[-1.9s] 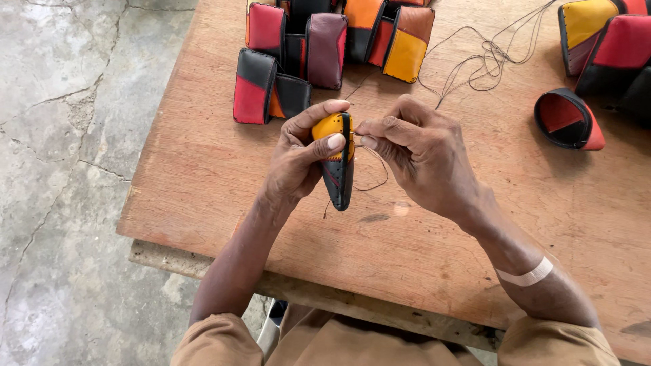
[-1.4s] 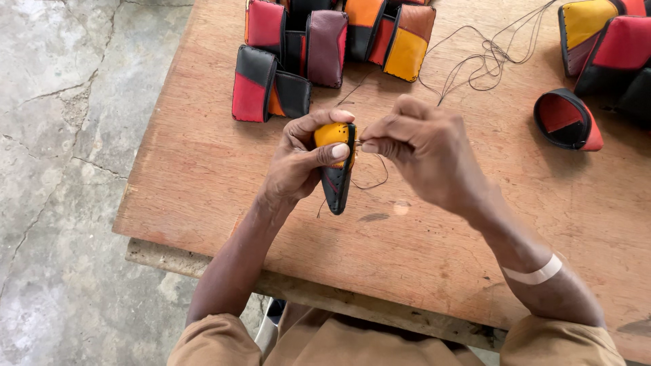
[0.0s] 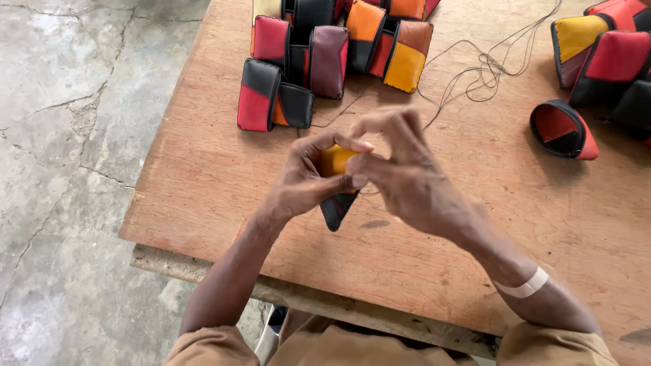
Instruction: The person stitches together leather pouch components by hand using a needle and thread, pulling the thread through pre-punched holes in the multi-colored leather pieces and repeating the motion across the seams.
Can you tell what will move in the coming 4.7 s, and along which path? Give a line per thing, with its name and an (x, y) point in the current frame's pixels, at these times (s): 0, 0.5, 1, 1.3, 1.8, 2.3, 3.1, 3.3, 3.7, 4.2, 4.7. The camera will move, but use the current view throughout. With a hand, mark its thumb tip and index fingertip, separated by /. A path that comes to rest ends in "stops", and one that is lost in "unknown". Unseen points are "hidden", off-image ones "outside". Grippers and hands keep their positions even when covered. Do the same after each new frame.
yellow and black leather pouch: (337, 183) (281, 140) (306, 145) (299, 138) (302, 136) (319, 168) (325, 179) (327, 180) (322, 177) (328, 172) (338, 174)
needle with dark thread: (366, 189) (504, 159) (401, 179) (338, 139) (450, 134) (358, 147) (337, 162) (337, 160) (346, 160) (358, 162) (368, 194)
left hand: (361, 182)/(366, 147) (306, 137)/(296, 104) (330, 147)/(325, 109) (323, 140)/(316, 102) (329, 130)/(320, 108) (322, 147)/(328, 123) (311, 157)/(326, 132) (314, 158)/(330, 135) (328, 168)/(338, 144) (341, 175)/(347, 155) (365, 178)/(365, 144)
right hand: (351, 168)/(346, 171) (504, 139)/(501, 136) (412, 141)/(396, 130) (397, 130)/(367, 171) (504, 126)/(511, 139) (367, 155)/(358, 141) (349, 171)/(343, 155) (349, 170)/(347, 155) (355, 167)/(351, 157) (368, 165)/(373, 159) (358, 168)/(361, 172)

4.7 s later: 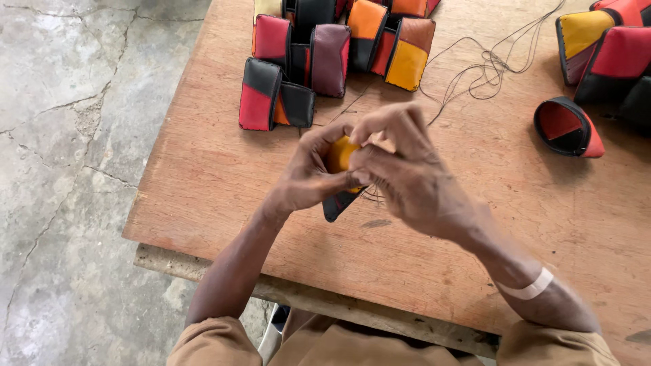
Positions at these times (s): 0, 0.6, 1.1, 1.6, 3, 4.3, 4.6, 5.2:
yellow and black leather pouch: (342, 173) (279, 141) (319, 149) (341, 148) (352, 171) (360, 175) (364, 177) (319, 143)
needle with dark thread: (372, 193) (376, 184) (378, 177) (405, 165) (378, 186) (374, 198) (373, 204) (376, 145)
left hand: (369, 177)/(369, 142) (304, 129)/(298, 109) (352, 150)/(348, 123) (355, 158)/(365, 119) (361, 186)/(375, 168) (368, 190)/(383, 178) (371, 193)/(387, 179) (342, 147)/(347, 125)
right hand: (362, 167)/(364, 171) (537, 99)/(545, 83) (411, 128)/(374, 154) (446, 127)/(460, 168) (388, 190)/(376, 180) (387, 176)/(382, 176) (393, 179)/(387, 180) (403, 173)/(411, 172)

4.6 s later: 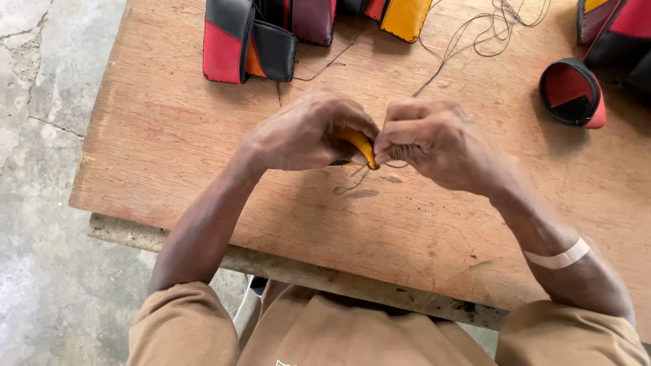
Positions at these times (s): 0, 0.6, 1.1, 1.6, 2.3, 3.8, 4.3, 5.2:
yellow and black leather pouch: (355, 144) (303, 103) (280, 94) (294, 101) (347, 154) (358, 173) (337, 176) (317, 160)
needle with dark thread: (364, 175) (369, 106) (413, 135) (332, 133) (390, 144) (442, 104) (390, 176) (385, 127)
left hand: (363, 163)/(382, 146) (330, 109)/(336, 81) (305, 109)/(305, 75) (322, 99)/(322, 74) (352, 194)/(375, 136) (350, 185)/(375, 161) (323, 201)/(348, 166) (307, 172)/(327, 147)
right hand: (388, 147)/(381, 148) (399, 140)/(408, 137) (510, 95)/(525, 67) (345, 144)/(334, 132) (381, 103)/(371, 115) (444, 74)/(448, 77) (380, 147)/(375, 149) (388, 111)/(396, 125)

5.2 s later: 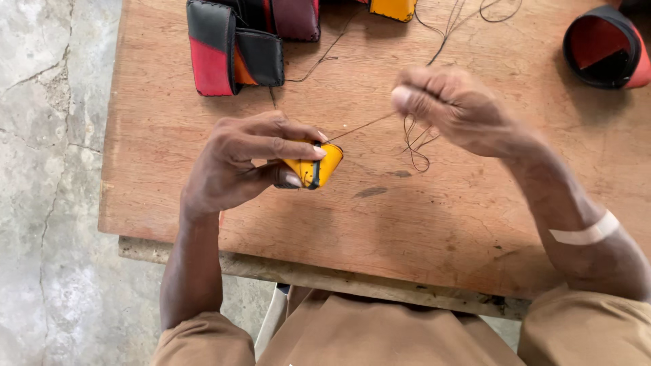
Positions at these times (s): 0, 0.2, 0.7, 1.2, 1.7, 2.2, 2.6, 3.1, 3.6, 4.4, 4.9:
yellow and black leather pouch: (313, 165) (319, 156) (339, 163) (348, 164) (335, 166) (300, 96) (275, 105) (257, 105) (249, 107) (272, 59) (291, 42)
needle with dark thread: (392, 116) (406, 128) (359, 137) (367, 152) (374, 129) (398, 89) (469, 156) (417, 109) (390, 139) (392, 141) (323, 85)
left hand: (306, 178)/(321, 150) (316, 165)/(332, 141) (334, 165)/(356, 153) (339, 166)/(365, 157) (348, 157)/(361, 143) (310, 100)/(309, 77) (293, 114)/(272, 84) (282, 107)/(222, 58) (266, 110)/(246, 68) (249, 57)/(244, 55) (283, 63)/(274, 49)
right hand: (392, 98)/(404, 111) (414, 99)/(406, 102) (382, 153)/(355, 156) (376, 147)/(374, 136) (352, 154)/(352, 154) (479, 116)/(468, 96) (550, 64)/(574, 29) (304, 125)/(304, 114) (315, 181)/(310, 183) (407, 94)/(393, 71) (325, 97)/(317, 69)

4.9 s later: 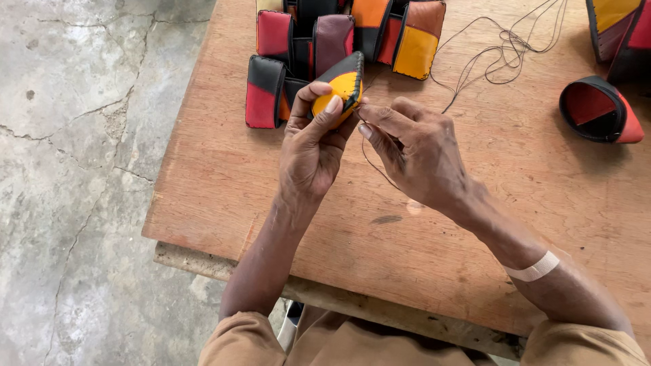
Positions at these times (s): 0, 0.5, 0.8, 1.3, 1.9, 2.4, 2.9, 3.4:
yellow and black leather pouch: (340, 87) (337, 87) (357, 96) (359, 94) (374, 129) (302, 96) (345, 117) (369, 135)
needle with dark thread: (363, 120) (363, 116) (378, 127) (375, 154) (406, 102) (457, 114) (424, 163) (394, 97)
left hand: (332, 102)/(326, 92) (338, 106)/(333, 91) (350, 112)/(344, 105) (353, 115)/(348, 111) (385, 152)/(378, 120) (334, 127)/(332, 106) (358, 123)/(354, 98) (377, 140)/(363, 116)
right hand: (364, 130)/(359, 108) (367, 128)/(366, 114) (376, 133)/(378, 129) (371, 123)/(387, 122) (433, 75)/(427, 86) (545, 110)/(559, 99) (413, 116)/(393, 143) (406, 58)/(440, 78)

